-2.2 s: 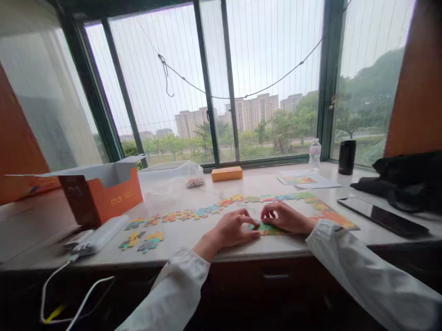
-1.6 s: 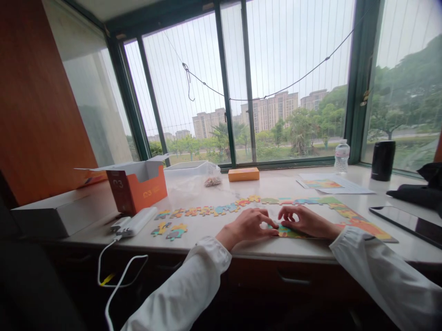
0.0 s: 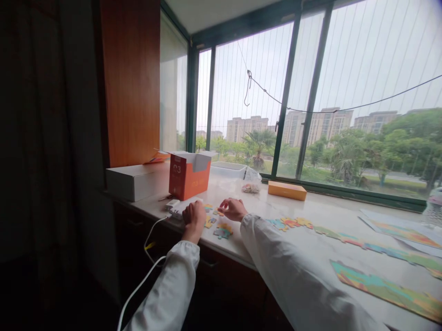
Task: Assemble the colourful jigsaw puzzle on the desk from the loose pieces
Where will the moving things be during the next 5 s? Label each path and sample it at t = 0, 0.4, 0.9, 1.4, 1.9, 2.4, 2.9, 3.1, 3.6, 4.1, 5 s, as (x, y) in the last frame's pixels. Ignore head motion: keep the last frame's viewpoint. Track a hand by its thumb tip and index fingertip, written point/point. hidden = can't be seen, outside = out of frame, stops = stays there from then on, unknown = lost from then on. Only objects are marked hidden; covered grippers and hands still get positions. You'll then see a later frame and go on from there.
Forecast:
orange and teal jigsaw piece: (209, 209) (209, 209) (217, 197) (318, 219) (338, 236) (339, 242) (337, 243) (335, 243) (333, 245) stops
right hand: (218, 210)/(221, 209) (206, 213)/(212, 208) (221, 198)/(221, 192) (312, 217)/(310, 216) (352, 247)/(336, 237) (350, 253)/(336, 241) (346, 254)/(339, 242) (345, 256)/(337, 242) (346, 258)/(337, 246) (344, 251)/(339, 248) (337, 236)/(334, 237)

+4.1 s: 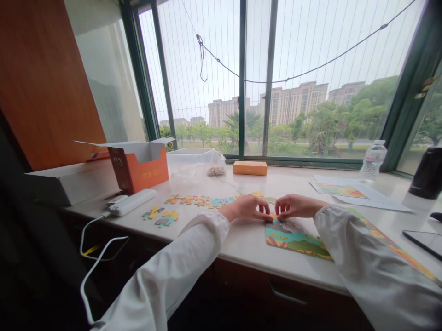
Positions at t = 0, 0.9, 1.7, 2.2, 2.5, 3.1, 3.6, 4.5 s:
orange and yellow patterned jigsaw piece: (173, 200) (173, 200) (171, 197) (171, 196) (183, 189) (271, 202) (272, 209) (271, 209)
left hand: (273, 222)/(267, 218) (229, 183)/(227, 181) unknown
right hand: (276, 220)/(278, 217) (273, 207)/(275, 208) (195, 202)/(200, 202) (183, 203)/(184, 192) (209, 195)/(211, 189) (271, 198)/(269, 196) (269, 207)/(270, 202) (270, 208)/(271, 204)

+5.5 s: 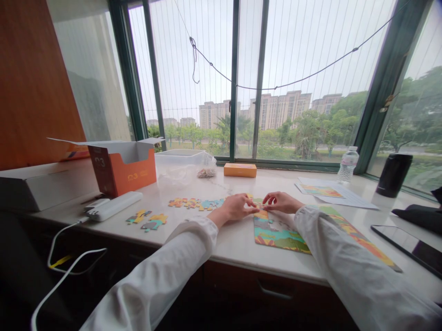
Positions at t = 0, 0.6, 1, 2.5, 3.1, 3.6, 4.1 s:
orange and red jigsaw piece: (176, 203) (176, 203) (176, 203) (176, 203) (184, 194) (182, 200) (234, 183)
left hand: (259, 212)/(257, 209) (257, 213)/(252, 210) (247, 199)/(243, 199) (166, 195)/(166, 197) (174, 185)/(175, 190) (183, 180)/(182, 186) (228, 164)/(231, 173)
right hand: (262, 208)/(264, 204) (262, 208)/(264, 207) (263, 206)/(265, 205) (180, 207)/(189, 200) (180, 202)/(186, 194) (197, 201)/(200, 196) (234, 179)/(237, 179)

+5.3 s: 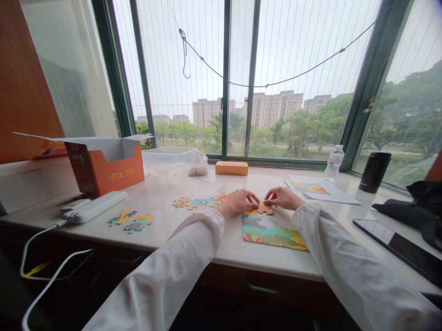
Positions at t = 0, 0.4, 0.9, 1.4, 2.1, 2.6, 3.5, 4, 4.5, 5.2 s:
yellow and orange jigsaw piece: (181, 202) (181, 202) (181, 202) (181, 202) (181, 202) (181, 202) (181, 202) (180, 205) (197, 188) (276, 200)
left hand: (259, 208)/(258, 203) (258, 208)/(256, 207) (254, 202)/(254, 201) (257, 207)/(252, 203) (257, 207)/(253, 203) (255, 205)/(253, 202) (190, 196)/(189, 191) (177, 212)/(180, 202) (195, 198)/(195, 183) (278, 206)/(274, 194)
right hand: (263, 204)/(266, 203) (263, 205)/(267, 203) (266, 206)/(268, 202) (265, 206)/(266, 201) (271, 215)/(270, 209) (265, 203)/(267, 202) (265, 197)/(267, 199) (254, 198)/(259, 201) (208, 201)/(212, 185) (283, 208)/(278, 196)

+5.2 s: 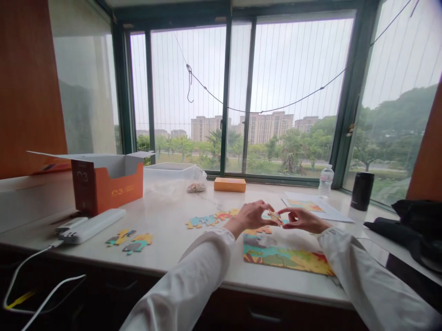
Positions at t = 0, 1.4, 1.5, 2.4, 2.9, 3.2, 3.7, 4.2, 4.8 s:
yellow and orange jigsaw piece: (276, 218) (277, 228) stops
light blue jigsaw piece: (196, 222) (196, 222) (196, 222) (196, 222) (195, 224) (196, 215) (223, 209) (288, 217) (289, 225)
left hand: (277, 224)/(273, 212) (258, 225)/(270, 230) (257, 223)/(270, 228) (236, 213)/(236, 205) (191, 232)/(195, 214) (192, 224)/(193, 206) (219, 221)/(219, 200) (289, 227)/(284, 208) (287, 229)/(286, 229)
right hand: (282, 225)/(277, 214) (284, 231)/(278, 224) (284, 227)/(279, 222) (282, 225)/(283, 227) (278, 225)/(279, 227) (258, 220)/(260, 221) (225, 223)/(227, 206) (294, 229)/(289, 216) (296, 233)/(292, 225)

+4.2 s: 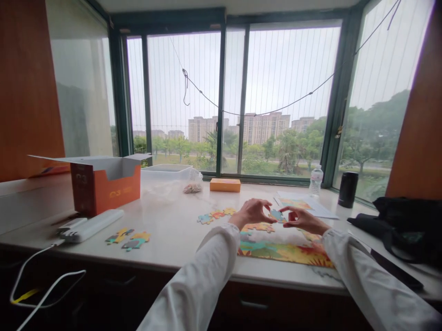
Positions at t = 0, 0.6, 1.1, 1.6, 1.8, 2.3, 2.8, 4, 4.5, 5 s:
blue and yellow jigsaw piece: (205, 219) (205, 219) (205, 219) (205, 219) (205, 219) (205, 219) (207, 221) (265, 207) (292, 223) (295, 226)
left hand: (277, 224)/(274, 207) (276, 227)/(276, 227) (268, 226)/(277, 227) (264, 217)/(274, 215) (255, 205)/(260, 204) (208, 216)/(206, 207) (206, 228)/(201, 220) (264, 216)/(264, 203) (294, 231)/(292, 222) (296, 232)/(294, 227)
right hand: (283, 226)/(279, 214) (285, 231)/(282, 223) (285, 229)/(284, 225) (289, 215)/(289, 217) (290, 216)/(291, 219) (290, 218)/(292, 221) unknown

